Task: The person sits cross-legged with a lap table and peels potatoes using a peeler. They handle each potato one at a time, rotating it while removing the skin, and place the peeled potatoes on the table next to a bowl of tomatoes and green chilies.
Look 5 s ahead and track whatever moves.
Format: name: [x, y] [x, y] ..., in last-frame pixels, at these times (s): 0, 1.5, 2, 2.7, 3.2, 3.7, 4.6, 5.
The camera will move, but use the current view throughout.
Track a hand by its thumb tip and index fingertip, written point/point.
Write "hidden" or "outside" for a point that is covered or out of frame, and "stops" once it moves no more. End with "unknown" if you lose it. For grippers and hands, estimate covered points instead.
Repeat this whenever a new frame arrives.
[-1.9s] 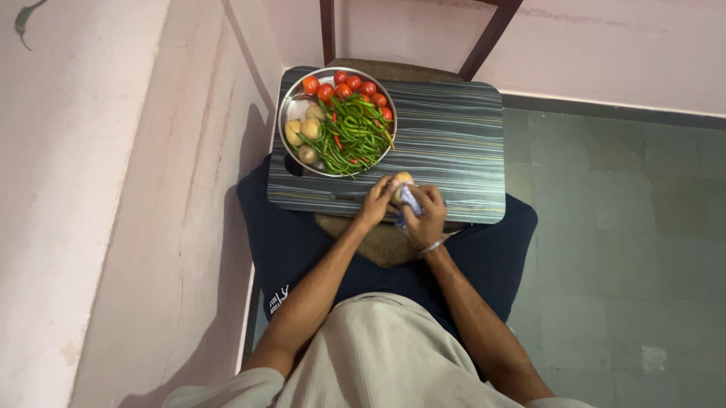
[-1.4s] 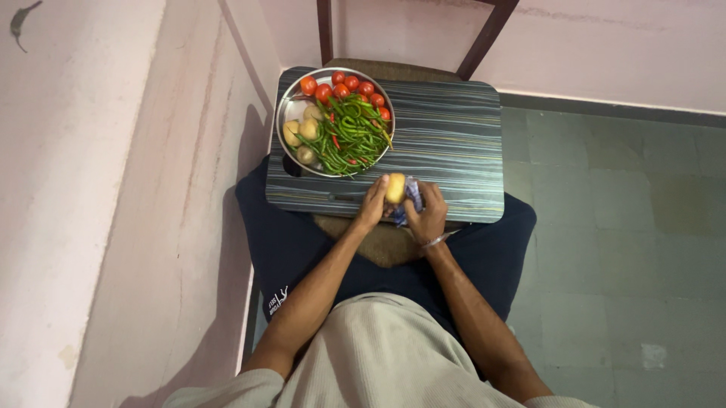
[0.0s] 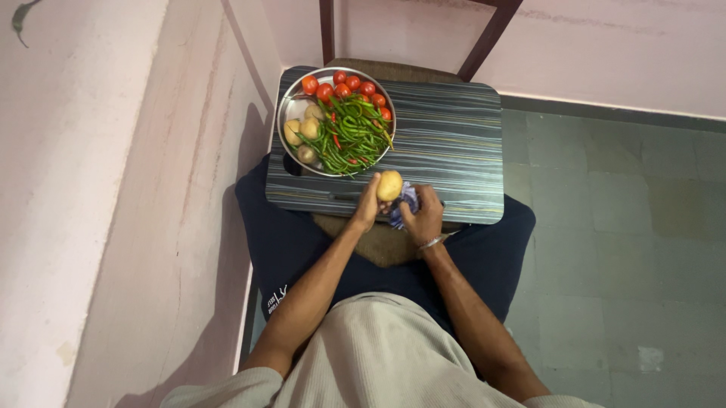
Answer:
blue and white checked cloth: [405, 204] [410, 202] [398, 206] [405, 201] [401, 203] [386, 212] [397, 207] [395, 206]
left hand: [376, 174]/[391, 190] [399, 189]/[401, 187] [385, 179]/[395, 188] [373, 175]/[392, 187] stops
right hand: [404, 201]/[411, 189] [412, 197]/[412, 187] [397, 210]/[398, 194] [401, 205]/[404, 190] [397, 204]/[401, 190] [384, 217]/[385, 200] [398, 210]/[395, 197] [395, 210]/[394, 196]

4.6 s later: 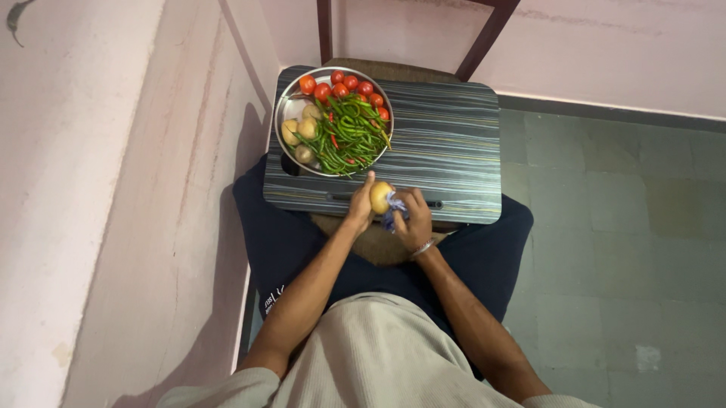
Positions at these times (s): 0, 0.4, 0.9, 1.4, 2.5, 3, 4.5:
blue and white checked cloth: [395, 207] [393, 207] [401, 204] [387, 215] [402, 202] [386, 214] [383, 217]
right hand: [396, 210]/[393, 197] [393, 210]/[392, 196] [399, 206]/[399, 193] [385, 217]/[386, 203] [399, 204]/[401, 188] [382, 218]/[385, 202] [379, 222]/[383, 209]

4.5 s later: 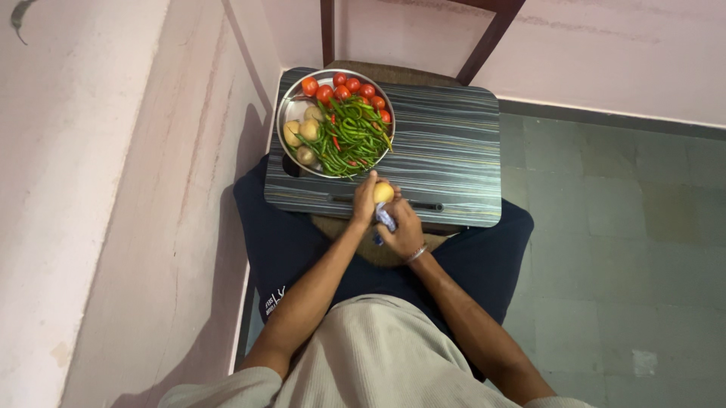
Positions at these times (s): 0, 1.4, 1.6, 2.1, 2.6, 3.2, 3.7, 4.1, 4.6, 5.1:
blue and white checked cloth: [385, 218] [392, 222] [389, 220] [398, 211] [386, 211] [392, 211] [401, 203] [389, 215] [393, 208] [397, 205]
left hand: [372, 171]/[386, 182] [380, 176]/[392, 186] [390, 182]/[388, 184] [386, 177]/[389, 184] [376, 172]/[382, 181] [384, 179]/[390, 187] [383, 178]/[390, 186] [379, 176]/[390, 189] [374, 175]/[386, 186] [372, 174]/[386, 186]
right hand: [380, 223]/[384, 210] [396, 212]/[397, 203] [392, 214]/[393, 204] [395, 206]/[401, 198] [388, 214]/[388, 195] [389, 214]/[391, 195] [397, 204]/[400, 189] [385, 218]/[387, 200] [389, 212]/[392, 195] [393, 208]/[397, 192]

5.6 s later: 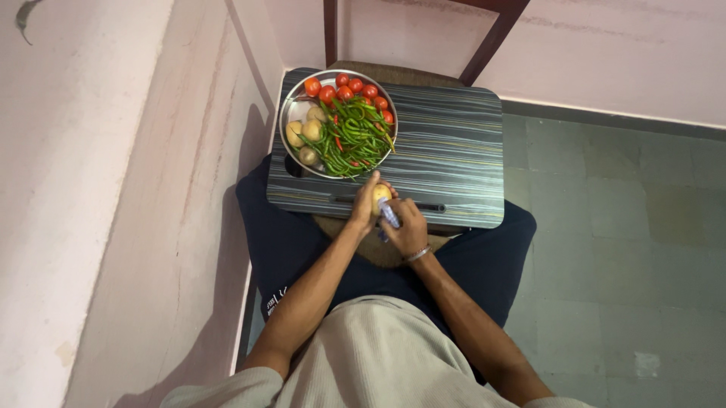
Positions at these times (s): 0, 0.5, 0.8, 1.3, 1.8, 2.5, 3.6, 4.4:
blue and white checked cloth: [388, 215] [386, 218] [392, 211] [382, 221] [389, 218] [392, 213] [401, 204] [397, 210]
right hand: [385, 219]/[390, 203] [382, 220]/[387, 206] [389, 212]/[395, 197] [379, 223]/[385, 208] [390, 213]/[398, 199] [389, 215]/[393, 201] [396, 207]/[400, 192] [394, 207]/[399, 192]

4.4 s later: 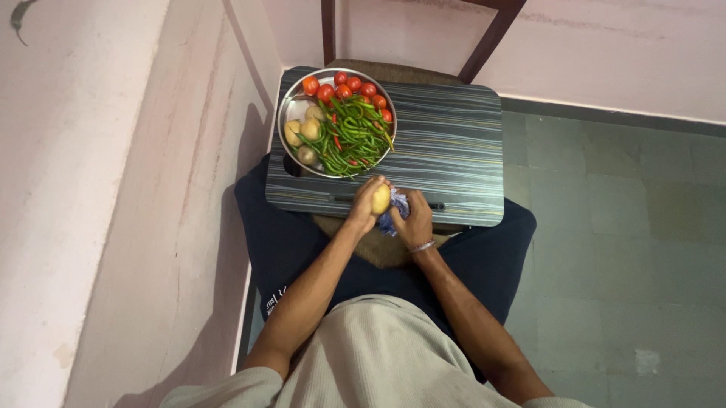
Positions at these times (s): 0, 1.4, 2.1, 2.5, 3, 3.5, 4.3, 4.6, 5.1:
yellow potato: [381, 198] [387, 206] [389, 196] [437, 164] [483, 120] [482, 110] [489, 117] stops
blue and white checked cloth: [396, 210] [401, 207] [400, 224] [438, 189] [481, 148] [478, 140] [488, 174] [490, 181] [488, 186]
left hand: [380, 177]/[385, 182] [392, 186]/[398, 192] [378, 179]/[398, 183] [398, 187]/[396, 171] [402, 190]/[405, 184] [402, 191]/[406, 185] [285, 148]/[275, 132] [294, 155]/[281, 120] [298, 147]/[290, 119]
right hand: [393, 207]/[397, 192] [399, 207]/[402, 194] [385, 207]/[397, 189] [427, 171]/[447, 158] [472, 128]/[494, 113] [469, 119]/[494, 104] [495, 149]/[516, 143] [498, 162]/[515, 155] [494, 167]/[506, 159]

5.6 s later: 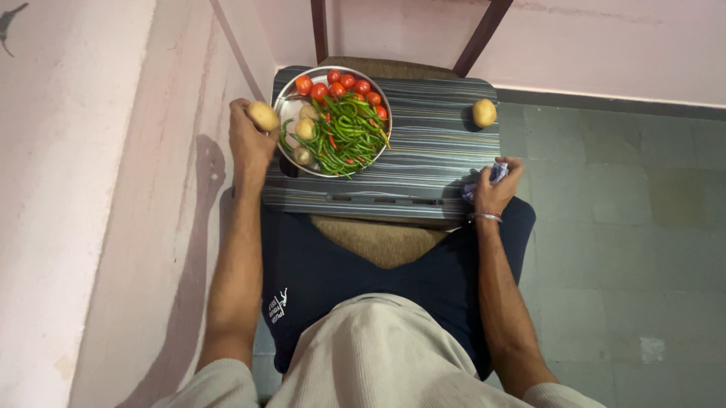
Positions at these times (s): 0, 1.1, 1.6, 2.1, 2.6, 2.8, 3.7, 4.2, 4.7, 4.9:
blue and white checked cloth: [485, 181] [410, 205] [402, 206] [389, 215] [400, 209] [395, 212] [388, 222] [398, 207] [391, 207] [399, 204]
yellow potato: [263, 116] [395, 207] [387, 207] [385, 203] [388, 212] [386, 213] [386, 201] [388, 208] stops
left hand: [277, 127]/[251, 104] [395, 188]/[399, 192] [382, 185]/[395, 191] [370, 183]/[391, 198] [377, 184]/[400, 197] [380, 184]/[395, 199] [373, 184]/[395, 196] [383, 186]/[389, 190] stops
right hand: [488, 168]/[503, 160] [409, 204]/[409, 189] [401, 210]/[400, 192] [387, 222]/[385, 202] [397, 213]/[396, 195] [392, 220]/[390, 202] [384, 226]/[382, 209] [397, 214]/[395, 196] stops

